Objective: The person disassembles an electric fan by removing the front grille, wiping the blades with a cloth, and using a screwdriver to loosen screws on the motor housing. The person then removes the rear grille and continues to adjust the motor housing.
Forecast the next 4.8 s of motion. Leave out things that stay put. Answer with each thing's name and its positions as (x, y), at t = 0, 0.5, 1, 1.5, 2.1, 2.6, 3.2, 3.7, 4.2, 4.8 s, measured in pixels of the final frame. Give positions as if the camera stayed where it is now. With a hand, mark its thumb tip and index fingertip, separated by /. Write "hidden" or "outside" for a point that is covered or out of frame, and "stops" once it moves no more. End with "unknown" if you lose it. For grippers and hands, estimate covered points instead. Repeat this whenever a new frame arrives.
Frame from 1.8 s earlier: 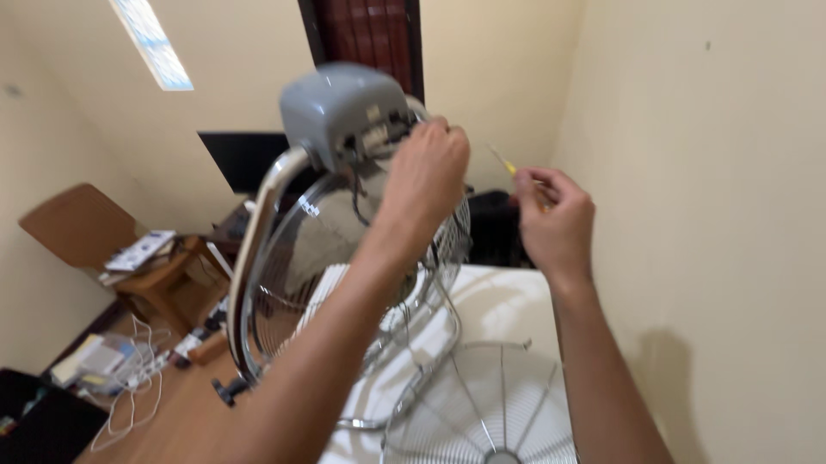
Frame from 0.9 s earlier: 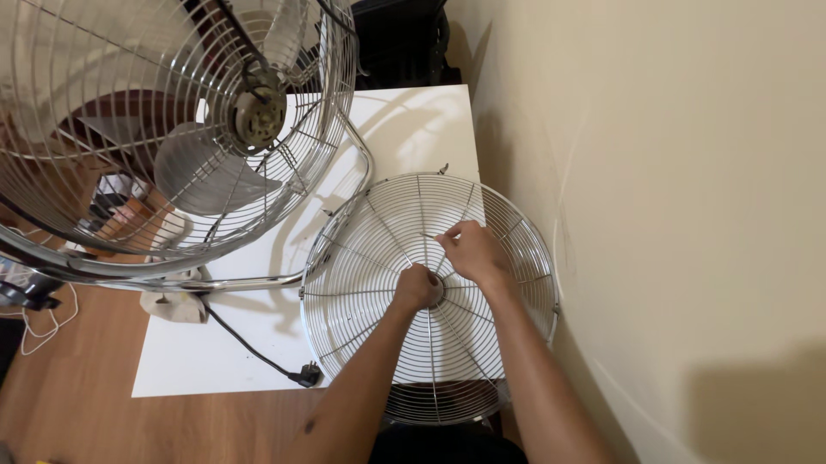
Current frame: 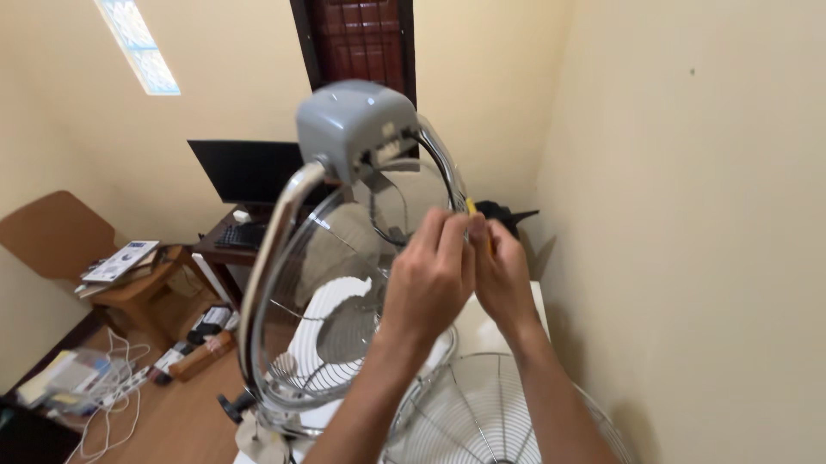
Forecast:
yellow and orange screwdriver: (472, 210) (430, 110) (445, 113) (444, 114) (462, 116) (451, 112) (433, 111) (423, 101) (402, 96) (372, 97)
grey fan housing with green control panel: (357, 129) (375, 139) (374, 142) (377, 141) (380, 143) (377, 143) (379, 143) (384, 144) (370, 145) (382, 129)
left hand: (467, 241)/(468, 226) (389, 166)/(318, 112) (375, 163)/(312, 102) (391, 173)/(312, 108) (388, 166)/(332, 108) (392, 188)/(319, 122) (391, 173)/(357, 137) (348, 127)/(361, 155) (352, 122)/(354, 159) (389, 135)/(394, 162)
right hand: (476, 220)/(466, 246) (385, 145)/(422, 125) (400, 134)/(427, 131) (404, 155)/(428, 136) (421, 144)/(450, 139) (409, 149)/(438, 132) (383, 162)/(424, 120) (368, 168)/(416, 107) (344, 152)/(405, 110) (330, 139)/(378, 117)

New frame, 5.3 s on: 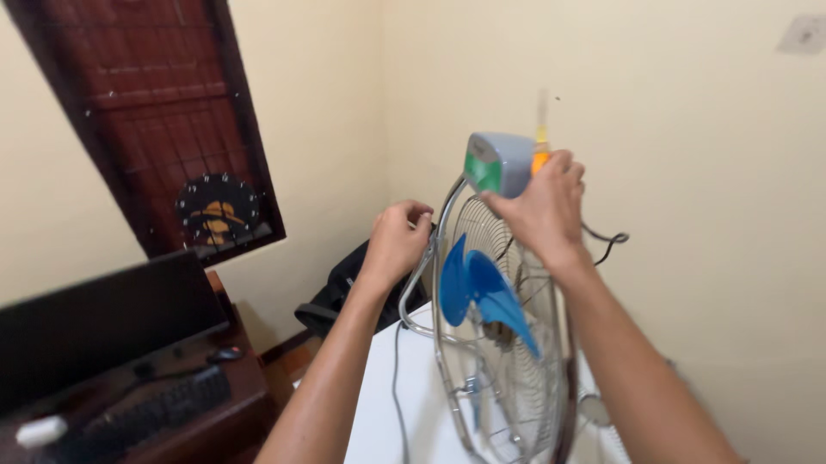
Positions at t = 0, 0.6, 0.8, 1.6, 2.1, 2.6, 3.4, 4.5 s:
yellow and orange screwdriver: (542, 146) (580, 150) (597, 143) (602, 176) (606, 182) (591, 176) (542, 206) (629, 171)
grey fan housing with green control panel: (499, 166) (524, 166) (534, 167) (535, 183) (540, 185) (533, 177) (527, 180) (558, 186)
left hand: (429, 216)/(431, 215) (500, 150)/(481, 124) (510, 149)/(508, 121) (523, 175)/(550, 161) (507, 193)/(550, 146) (501, 199)/(535, 133) (503, 206)/(519, 136) (550, 184)/(587, 156)
right hand: (482, 201)/(548, 164) (517, 186)/(570, 166) (523, 185)/(579, 151) (528, 201)/(583, 188) (526, 211)/(595, 190) (516, 203)/(583, 165) (511, 215)/(537, 185) (553, 203)/(609, 193)

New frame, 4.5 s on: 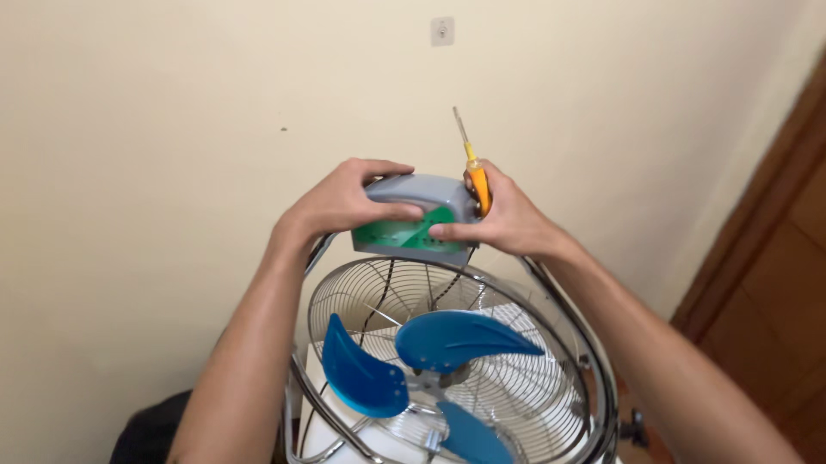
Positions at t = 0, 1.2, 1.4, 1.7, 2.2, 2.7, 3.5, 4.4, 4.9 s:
yellow and orange screwdriver: (474, 168) (467, 147) (471, 151) (470, 155) (479, 158) (487, 154) (429, 152) (331, 187) (322, 188)
grey fan housing with green control panel: (416, 219) (419, 212) (422, 213) (419, 216) (418, 218) (420, 219) (409, 223) (404, 239) (404, 244)
left hand: (413, 223)/(406, 173) (398, 216)/(375, 176) (401, 218)/(374, 174) (400, 222)/(380, 185) (398, 210)/(381, 180) (392, 207)/(372, 176) (475, 211)/(406, 204) (443, 227)/(411, 235) (440, 225)/(407, 241)
right hand: (438, 240)/(462, 196) (437, 212)/(462, 185) (438, 214)/(453, 184) (438, 221)/(455, 174) (435, 223)/(468, 180) (455, 221)/(468, 180) (418, 175)/(413, 186) (365, 183)/(326, 226) (343, 178)/(319, 223)

